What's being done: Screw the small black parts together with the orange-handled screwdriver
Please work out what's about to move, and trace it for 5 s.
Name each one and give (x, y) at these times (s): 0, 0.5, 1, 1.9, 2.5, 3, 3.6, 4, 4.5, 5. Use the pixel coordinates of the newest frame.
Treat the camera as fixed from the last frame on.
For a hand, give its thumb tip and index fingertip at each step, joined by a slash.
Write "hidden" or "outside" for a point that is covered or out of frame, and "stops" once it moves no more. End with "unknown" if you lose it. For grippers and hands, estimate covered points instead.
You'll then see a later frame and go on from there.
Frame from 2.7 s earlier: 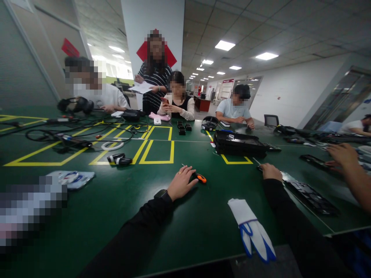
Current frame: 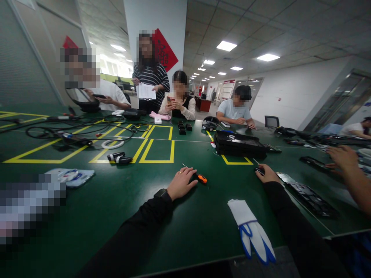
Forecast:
left hand: (197, 180)/(197, 170) (197, 180)/(197, 170) (197, 179)/(197, 169) (200, 176)/(200, 181) (198, 174)/(199, 182) (202, 183)/(202, 178) stops
right hand: (257, 172)/(258, 165) (254, 161)/(255, 162) unknown

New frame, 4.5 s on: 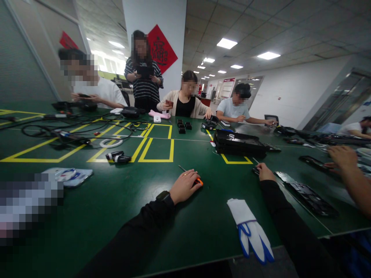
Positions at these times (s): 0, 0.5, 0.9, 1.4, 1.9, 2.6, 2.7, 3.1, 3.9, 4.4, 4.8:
orange-handled screwdriver: (197, 179) (197, 179) (197, 179) (196, 179) (197, 179) (197, 179) (197, 179) (196, 180) (192, 172) (195, 170) (195, 170)
black-handled screwdriver: (257, 167) (257, 167) (258, 168) (258, 168) (262, 167) (264, 167) stops
small black cylindrical part: (123, 159) (123, 159) (123, 159) (123, 159) (123, 159) (123, 159) (123, 159) (123, 159) (157, 164) (172, 162) (173, 163)
right hand: (259, 169)/(257, 168) (258, 168)/(257, 167) (259, 169)/(257, 168) (254, 172)/(256, 168) (259, 171)/(261, 167) (264, 171)/(267, 163) (264, 170)/(269, 162) (209, 167)/(210, 163) (192, 173)/(194, 172) stops

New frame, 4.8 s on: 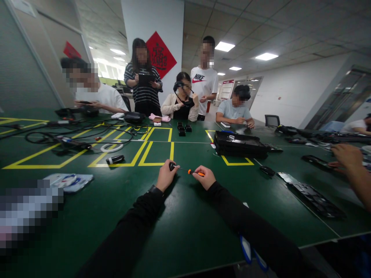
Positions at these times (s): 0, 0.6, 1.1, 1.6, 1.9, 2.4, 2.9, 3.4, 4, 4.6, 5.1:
orange-handled screwdriver: (195, 173) (194, 175) (195, 175) (194, 175) (194, 176) (194, 174) (193, 172) (191, 168) (191, 167) (197, 165) (195, 174)
right hand: (194, 174)/(196, 174) (192, 177)/(192, 177) (195, 179)/(194, 174) (194, 177)/(194, 176) (195, 175)/(193, 177) (194, 176)/(193, 176) (194, 174)/(193, 174) (192, 169)/(190, 169) (190, 170)/(190, 167) (194, 163)/(195, 163) (190, 175)/(189, 174)

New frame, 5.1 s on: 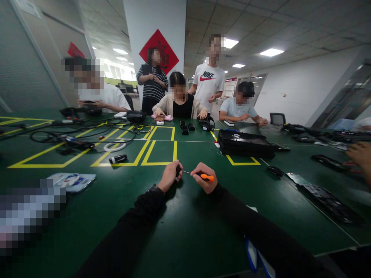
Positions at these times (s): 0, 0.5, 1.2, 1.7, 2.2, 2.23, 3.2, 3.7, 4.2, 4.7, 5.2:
right hand: (195, 176)/(194, 175) (191, 180)/(188, 176) (192, 180)/(188, 176) (192, 179)/(189, 176) (192, 179)/(189, 174) (192, 178)/(190, 173) (194, 179)/(192, 175) (194, 181)/(190, 178) (192, 183)/(190, 179) (195, 177)/(194, 175) (194, 178)/(191, 177)

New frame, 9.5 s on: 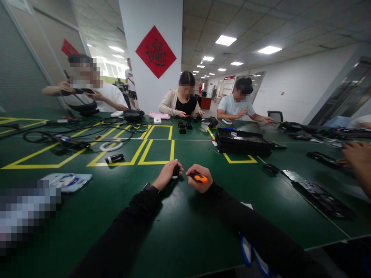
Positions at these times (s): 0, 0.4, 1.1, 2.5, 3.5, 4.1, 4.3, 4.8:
orange-handled screwdriver: (197, 178) (197, 177) (199, 176) (199, 175) stops
right hand: (189, 177)/(188, 175) (190, 176)/(188, 173) (191, 174)/(188, 173) (191, 174)/(190, 175) (193, 171)/(192, 171) (193, 173)/(190, 174) (194, 170)/(191, 167) (193, 170)/(192, 169)

